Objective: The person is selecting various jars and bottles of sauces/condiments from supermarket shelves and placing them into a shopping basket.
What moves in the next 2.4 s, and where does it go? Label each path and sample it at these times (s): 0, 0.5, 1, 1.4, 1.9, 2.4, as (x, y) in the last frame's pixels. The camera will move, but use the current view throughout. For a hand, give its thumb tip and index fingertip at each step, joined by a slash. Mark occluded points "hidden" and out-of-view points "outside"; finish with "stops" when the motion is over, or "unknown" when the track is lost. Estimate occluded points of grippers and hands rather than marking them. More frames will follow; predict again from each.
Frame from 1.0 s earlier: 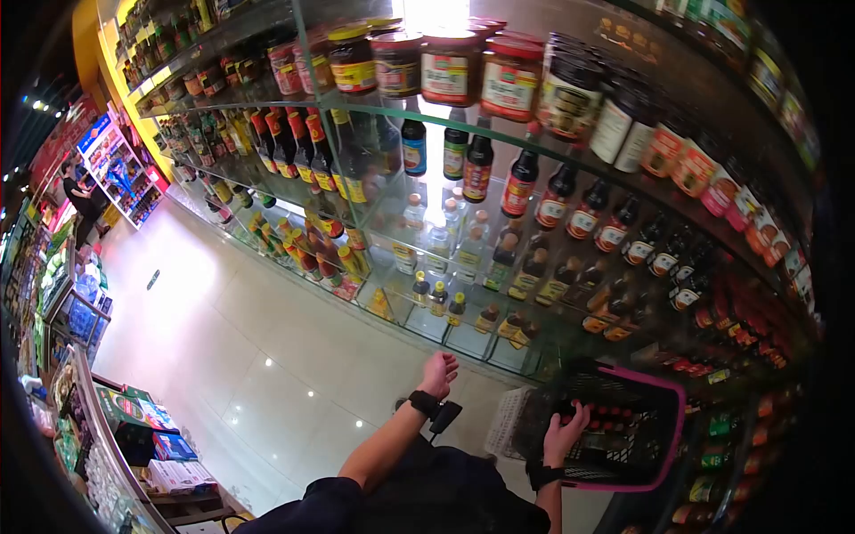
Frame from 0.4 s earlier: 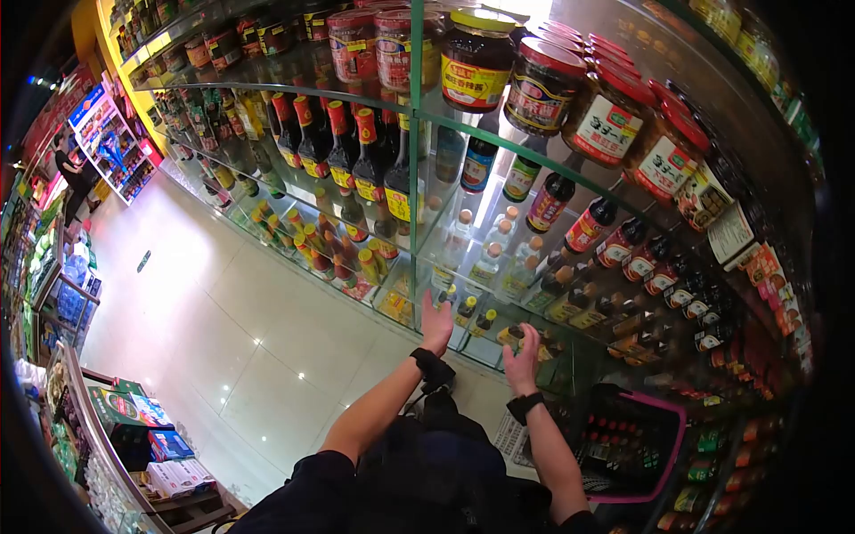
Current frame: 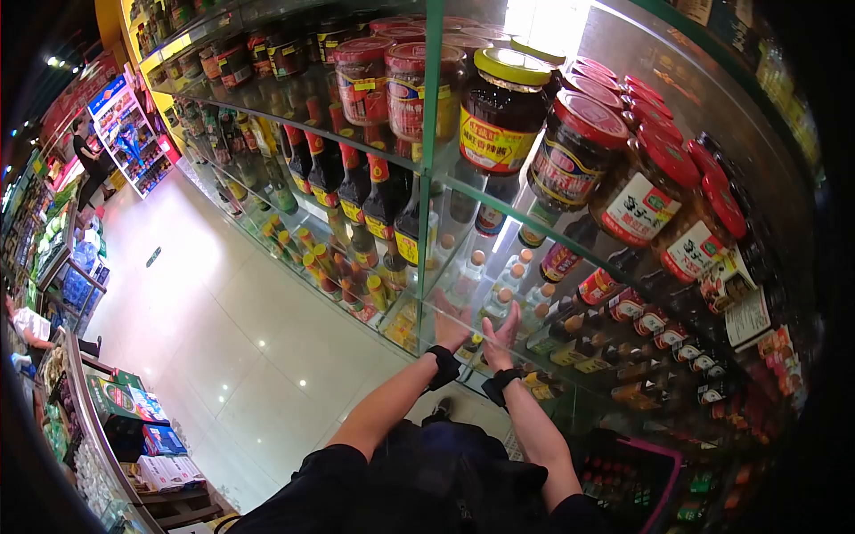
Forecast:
clear bottle with yellow label and tan cap: (457, 296) (455, 304) (458, 308) (446, 325) (448, 384) (506, 427)
clear bottle with yellow label and tan cap: (493, 314) (490, 316) (483, 321) (485, 344) (493, 406) (538, 461)
left hand: (469, 304)/(439, 287) (472, 291)/(456, 277) (476, 288)/(467, 283) (467, 305)/(458, 308) (475, 364)/(465, 365) (549, 428)/(540, 421)
right hand: (486, 318)/(516, 299) (484, 298)/(497, 290) (481, 301)/(489, 293) (494, 321)/(497, 319) (517, 384)/(515, 385) (581, 447)/(577, 448)

